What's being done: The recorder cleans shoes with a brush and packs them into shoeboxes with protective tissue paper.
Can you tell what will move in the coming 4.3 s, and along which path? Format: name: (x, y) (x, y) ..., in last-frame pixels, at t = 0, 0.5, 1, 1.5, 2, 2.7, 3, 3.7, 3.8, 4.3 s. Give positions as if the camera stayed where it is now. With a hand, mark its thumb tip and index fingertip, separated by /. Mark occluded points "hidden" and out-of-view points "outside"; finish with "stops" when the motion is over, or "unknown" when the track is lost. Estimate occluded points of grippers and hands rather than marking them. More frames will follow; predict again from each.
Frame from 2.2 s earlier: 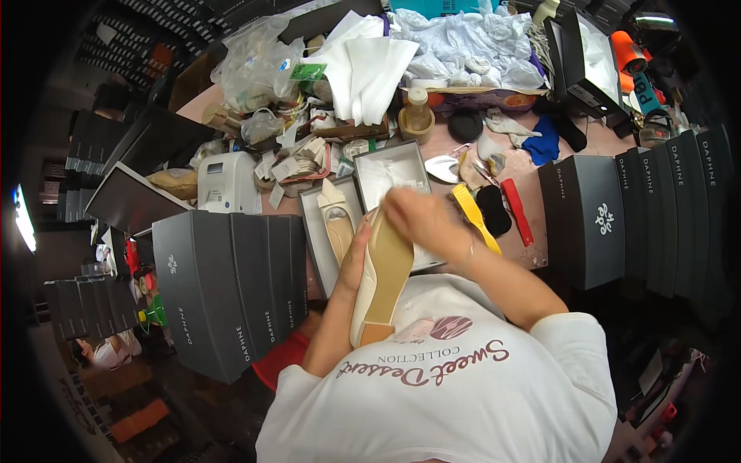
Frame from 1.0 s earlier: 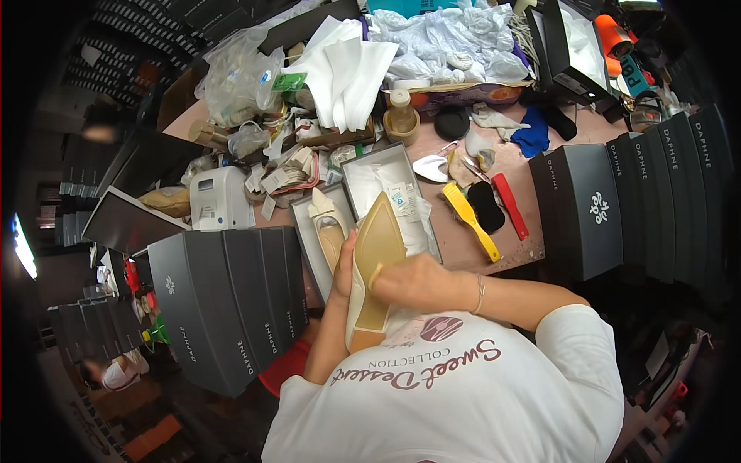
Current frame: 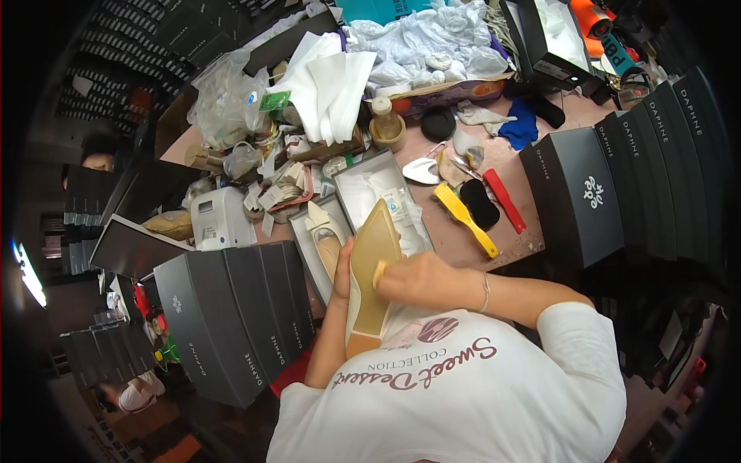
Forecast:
cream flat shoe with bow: (370, 273) (356, 240) (383, 262) (408, 251) (390, 247) (391, 245) (392, 233) (385, 209) (394, 216) (394, 216)
cream flat shoe with bow: (325, 241) (325, 241) (325, 241) (325, 241) (325, 241) (325, 241) (325, 241) (325, 241) (329, 246) (326, 263)
small yellow rubber cleaning block: (380, 272) (450, 150) (424, 287) (457, 268) (449, 279) (427, 274) (483, 171) hidden hidden hidden
small beige wiping rag: (453, 171) (453, 171) (453, 171) (453, 171) (453, 171) (453, 171) (453, 171) (458, 229) (458, 233) (431, 272)
left hand: (350, 235)/(385, 228) (302, 209)/(326, 199) (327, 246)/(354, 229) (409, 274)/(424, 242) (416, 274)/(425, 257) (414, 269)/(422, 252) (416, 268)/(435, 245) (392, 244)/(366, 229) (371, 248)/(337, 235) (334, 281)/(348, 251)
right hand: (395, 275)/(397, 276) (450, 151)/(452, 153) (438, 291)/(435, 285) (464, 271)/(464, 270) (454, 297)/(456, 290) (439, 282)/(445, 274) (486, 179)/(490, 177) (449, 225)/(450, 226) (449, 231)/(450, 232) (419, 268)/(420, 269)

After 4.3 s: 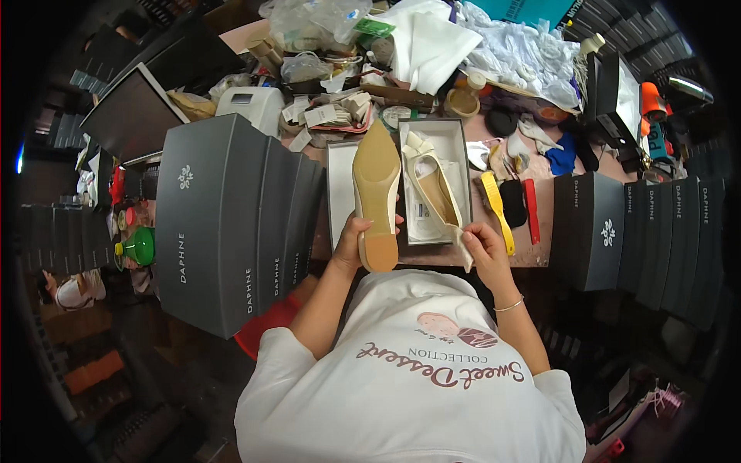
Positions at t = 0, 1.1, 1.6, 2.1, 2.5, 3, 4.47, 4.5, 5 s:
cream flat shoe with bow: (432, 185) (428, 183) (437, 182) (541, 209) (548, 216) stops
cream flat shoe with bow: (377, 194) (358, 182) (379, 190) stops
small beige wiping rag: (462, 245) (498, 162) stops
white translucent shoe bag: hidden hidden hidden (437, 197) (454, 185) (430, 177) (439, 206) (441, 213) (504, 207)
small white tag with blue logo: hidden hidden hidden (431, 179) hidden hidden (497, 185) stops
left hand: (371, 219)/(389, 195) (363, 217)/(341, 192) (359, 207)/(347, 194) (430, 191)/(422, 173) (429, 181)/(422, 171) (389, 160)/(396, 154) (393, 218)/(394, 204) (383, 211)/(387, 198) (481, 171)/(484, 151)
right hand: (464, 234)/(462, 236) (446, 210)/(450, 185) (463, 198)/(460, 172) (553, 225)/(552, 211) (457, 203)/(463, 175) (459, 178)/(454, 170) (460, 200)/(453, 192) (463, 203)/(457, 194) (519, 247)/(540, 229)

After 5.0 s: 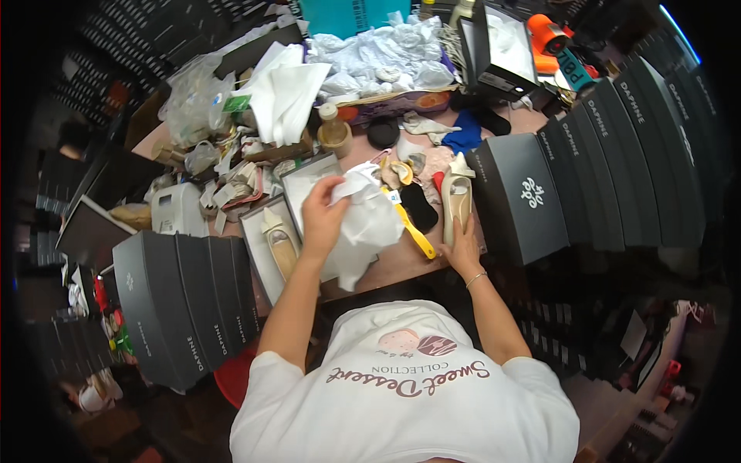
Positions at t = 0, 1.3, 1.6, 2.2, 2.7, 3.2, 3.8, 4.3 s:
cream flat shoe with bow: (457, 203) (454, 249) (444, 240) (460, 211) (426, 224) (409, 220) (431, 236) (416, 212)
white translucent shoe bag: (362, 226) (424, 199) (424, 206) (453, 205) (419, 224) (407, 218) (433, 229) (413, 207)
left hand: (343, 199)/(339, 180) (423, 210)/(428, 202) (397, 195)/(402, 188) (441, 280)/(458, 264) (352, 199)/(353, 191) (373, 235)/(397, 231) (372, 259)/(404, 256) (426, 274)/(394, 217)
right hand: (444, 245)/(459, 218) (473, 263)/(464, 240) (486, 261)/(460, 255) (481, 245)/(464, 221) (445, 278)/(448, 244) (401, 288)/(392, 263) (410, 304)/(401, 292) (423, 259)/(425, 229)

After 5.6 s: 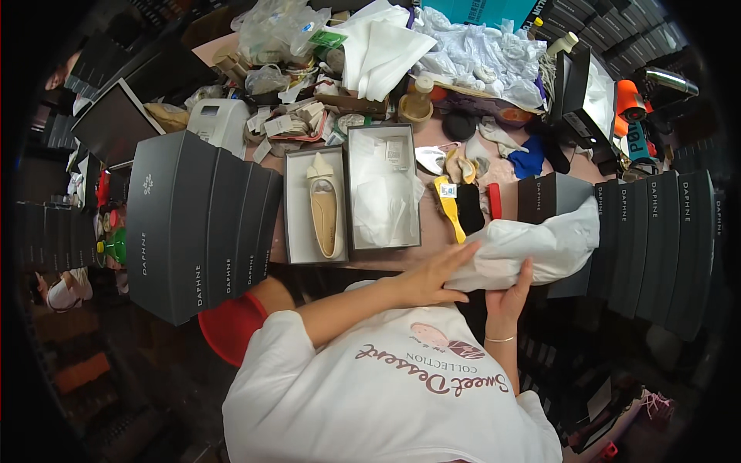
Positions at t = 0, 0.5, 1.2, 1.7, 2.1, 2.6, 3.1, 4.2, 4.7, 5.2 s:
cream flat shoe with bow: (535, 245) (520, 230) (448, 190) (473, 185) (542, 161) (530, 141) (524, 121) (372, 191) stops
cream flat shoe with bow: (324, 208) (324, 208) (324, 208) (324, 208) (324, 208) (324, 208) (324, 208) (324, 208) (324, 209) (388, 192)
white translucent shoe bag: (530, 247) (505, 230) (437, 174) (464, 163) (524, 141) (520, 131) (481, 73) (338, 170) stops
white translucent shoe bag: (382, 197) (382, 197) (382, 197) (382, 197) (382, 197) (382, 197) (382, 197) (382, 197) (382, 197) (294, 181)
long sheet of white tissue paper: hidden hidden (377, 180) (399, 194) (390, 185) (382, 191) (377, 185) (427, 184) stops
left hand: (459, 286)/(462, 228) (352, 196)/(360, 164) (381, 207)/(377, 184) (347, 194)/(348, 189) (317, 157)/(319, 155) (338, 213)/(336, 193) (327, 196)/(316, 172) (365, 214)/(363, 195) (323, 226)/(316, 218) (337, 188)/(331, 169)
right hand: (534, 264)/(521, 240) (496, 255)/(498, 236) (436, 221)/(436, 204) (470, 204)/(463, 197) (548, 180)/(533, 166) (530, 157)/(528, 150) (503, 169)/(501, 151) (412, 198)/(418, 182) (374, 222)/(386, 193) (385, 243)/(391, 213)

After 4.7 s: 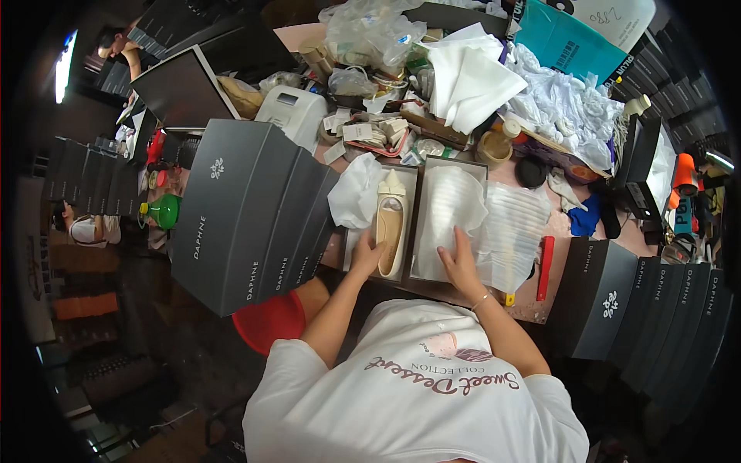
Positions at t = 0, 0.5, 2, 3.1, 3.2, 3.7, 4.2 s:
cream flat shoe with bow: (390, 223) (462, 228) (446, 256) (487, 222) (484, 214) (433, 233) (458, 213)
white translucent shoe bag: (355, 193) (371, 191) (386, 210) (485, 229) (486, 226) (431, 234) (460, 216)
left hand: (385, 239)/(379, 229) (415, 211)/(413, 191) (421, 219)/(420, 210) (448, 310)/(451, 279) (424, 270)/(423, 244) (375, 254)/(377, 200) (466, 222)/(452, 198)
right hand: (438, 250)/(455, 226) (447, 276)/(457, 248) (476, 260)/(445, 247) (483, 255)/(472, 237) (461, 259)/(457, 237) (488, 283)/(483, 258) (453, 260)/(469, 242)

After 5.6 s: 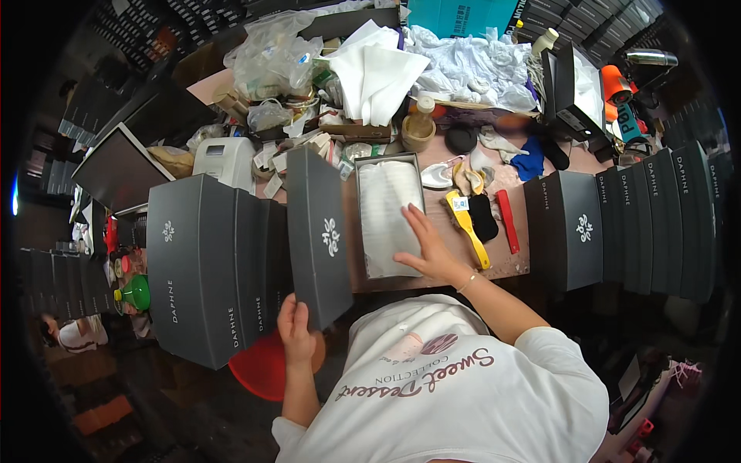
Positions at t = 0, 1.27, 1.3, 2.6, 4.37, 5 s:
gray shoebox base with white interior: (391, 218) (708, 265) (720, 266) hidden hidden hidden
gray Daphne shoebox lid: (190, 266) hidden hidden (377, 239) (335, 224) (335, 224)
gray shoebox base with white interior: hidden hidden hidden (374, 245) (417, 202) (417, 202)
cream pointed pump: hidden hidden hidden hidden (392, 225) (370, 237)
white shoe stuffing insert: hidden hidden hidden hidden (390, 250) (414, 212)
left hand: (313, 299)/(315, 284) (672, 257)/(671, 199) (699, 272)/(697, 205) (347, 238)/(345, 236) (373, 208)/(412, 221) (350, 225)/(380, 228)
right hand: (398, 258)/(406, 211) (696, 334)/(719, 304) unknown

